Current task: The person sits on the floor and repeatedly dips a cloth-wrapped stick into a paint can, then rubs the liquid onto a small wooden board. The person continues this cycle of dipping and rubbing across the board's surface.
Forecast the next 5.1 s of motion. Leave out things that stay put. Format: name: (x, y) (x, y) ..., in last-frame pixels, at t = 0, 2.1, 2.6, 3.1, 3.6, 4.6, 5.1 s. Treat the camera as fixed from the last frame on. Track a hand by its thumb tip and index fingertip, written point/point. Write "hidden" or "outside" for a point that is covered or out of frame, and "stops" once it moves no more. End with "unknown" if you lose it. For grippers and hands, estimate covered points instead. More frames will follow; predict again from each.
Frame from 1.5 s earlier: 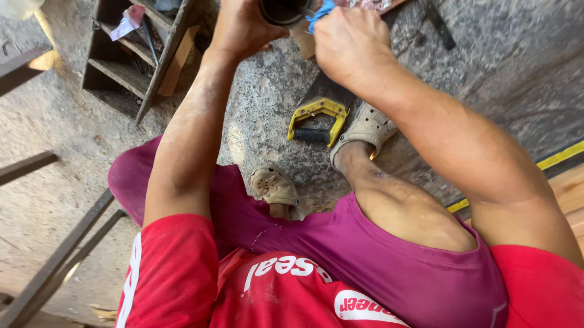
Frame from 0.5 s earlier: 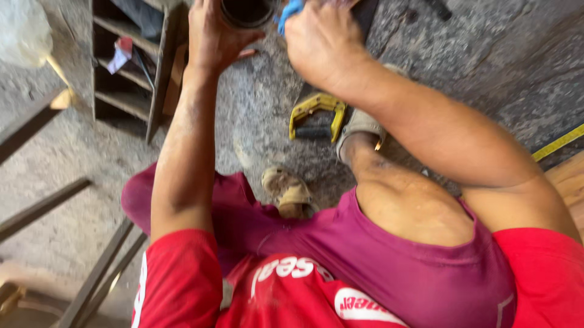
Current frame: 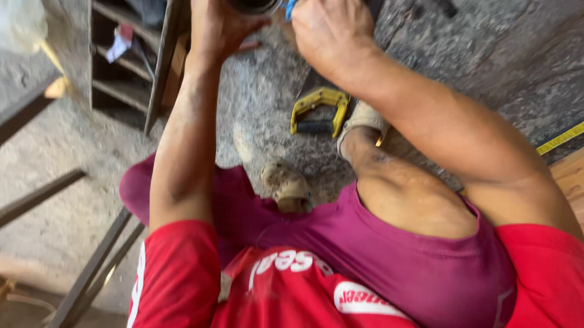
open metal can: (255, 3) hidden hidden hidden (248, 16) outside outside
blue cloth: (290, 8) (292, 23) (293, 24) (294, 25) (288, 26) (383, 39) (397, 34)
long flat metal strip: hidden hidden hidden hidden hidden (333, 19) (352, 17)
right hand: (306, 14)/(307, 8) (311, 42)/(312, 39) unknown

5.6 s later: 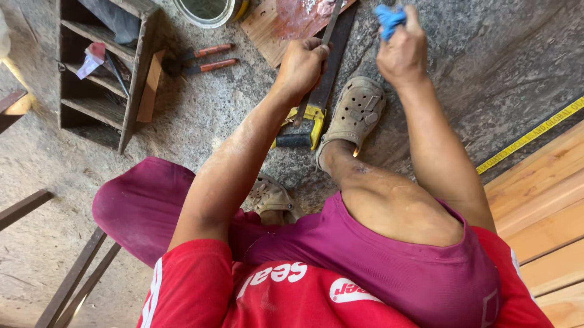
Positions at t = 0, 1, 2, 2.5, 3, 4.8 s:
open metal can: (208, 7) (208, 7) (208, 7) (226, 19) (245, 32) hidden
blue cloth: (390, 19) (387, 10) (351, 71) (334, 29) (292, 36) (279, 49)
long flat metal strip: (318, 56) (311, 38) (329, 28) (292, 27) hidden hidden
left hand: (326, 47)/(332, 48) (310, 58)/(305, 57) (313, 44)/(293, 30) unknown
right hand: (391, 28)/(389, 24) (384, 29)/(384, 22) (336, 78)/(335, 85) (345, 54)/(352, 55) (306, 48)/(309, 45) (295, 55)/(298, 59)

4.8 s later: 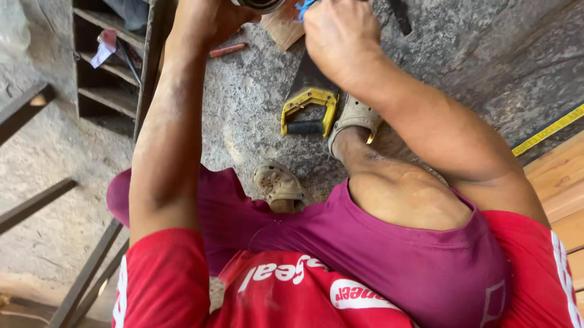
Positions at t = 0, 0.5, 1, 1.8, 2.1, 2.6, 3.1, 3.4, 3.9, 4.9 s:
blue cloth: (306, 8) (311, 8) (402, 50) outside outside (372, 7) outside (384, 4) outside (384, 25)
long flat metal strip: hidden hidden (360, 14) (339, 37) (336, 28) (304, 41) (302, 42) (309, 36) (321, 25) (317, 25)
short metal scraper blade: (401, 16) (401, 16) (401, 16) hidden hidden outside outside outside outside (348, 10)
right hand: (324, 15)/(327, 20) (328, 20)/(330, 24) (390, 58)/(388, 72) (419, 5)/(420, 3) (419, 7)/(419, 17) (371, 35)/(378, 30) (373, 31)/(382, 33) (373, 36)/(381, 37) outside/(436, 8) (372, 37)/(372, 41)

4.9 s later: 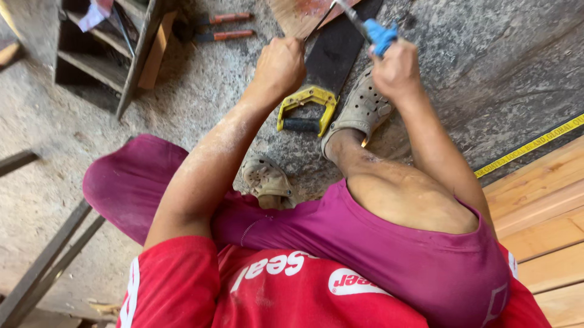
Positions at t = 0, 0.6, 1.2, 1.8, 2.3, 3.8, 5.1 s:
blue cloth: (381, 36) (381, 34) (367, 35) (390, 23) (358, 42) (388, 22) (391, 12)
short metal scraper blade: (353, 16) (356, 22) (347, 17) (364, 22) (340, 20) hidden (370, 13)
left hand: (292, 50)/(296, 59) (295, 47)/(299, 54) (292, 51)/(297, 54) (290, 55)/(290, 25) (296, 45)/(299, 43) (300, 52)/(299, 47) (289, 54)/(289, 55)
right hand: (370, 46)/(369, 50) (372, 47)/(369, 34) (364, 46)/(364, 44) (385, 36)/(388, 47) (362, 53)/(363, 38) (393, 37)/(399, 50) (375, 27)/(374, 37)

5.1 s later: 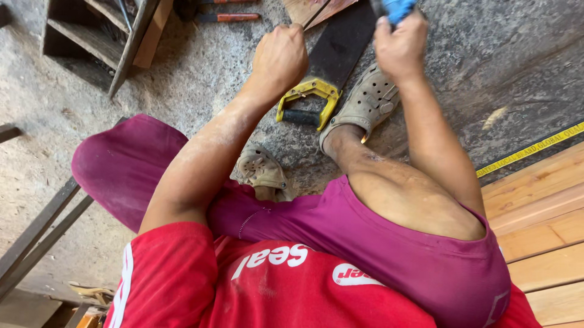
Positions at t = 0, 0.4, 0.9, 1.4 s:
blue cloth: (398, 8) (379, 43) (388, 22) (448, 5)
long flat metal strip: (314, 17) (312, 25) (284, 44) (286, 39)
short metal scraper blade: (377, 7) (355, 24) (360, 15) hidden
left hand: (292, 45)/(292, 46) (295, 43)/(292, 45) (291, 46)/(282, 33) (287, 48)/(282, 36)
right hand: (381, 22)/(380, 33) (376, 54)/(371, 35) (389, 44)/(386, 32) (429, 17)/(423, 23)

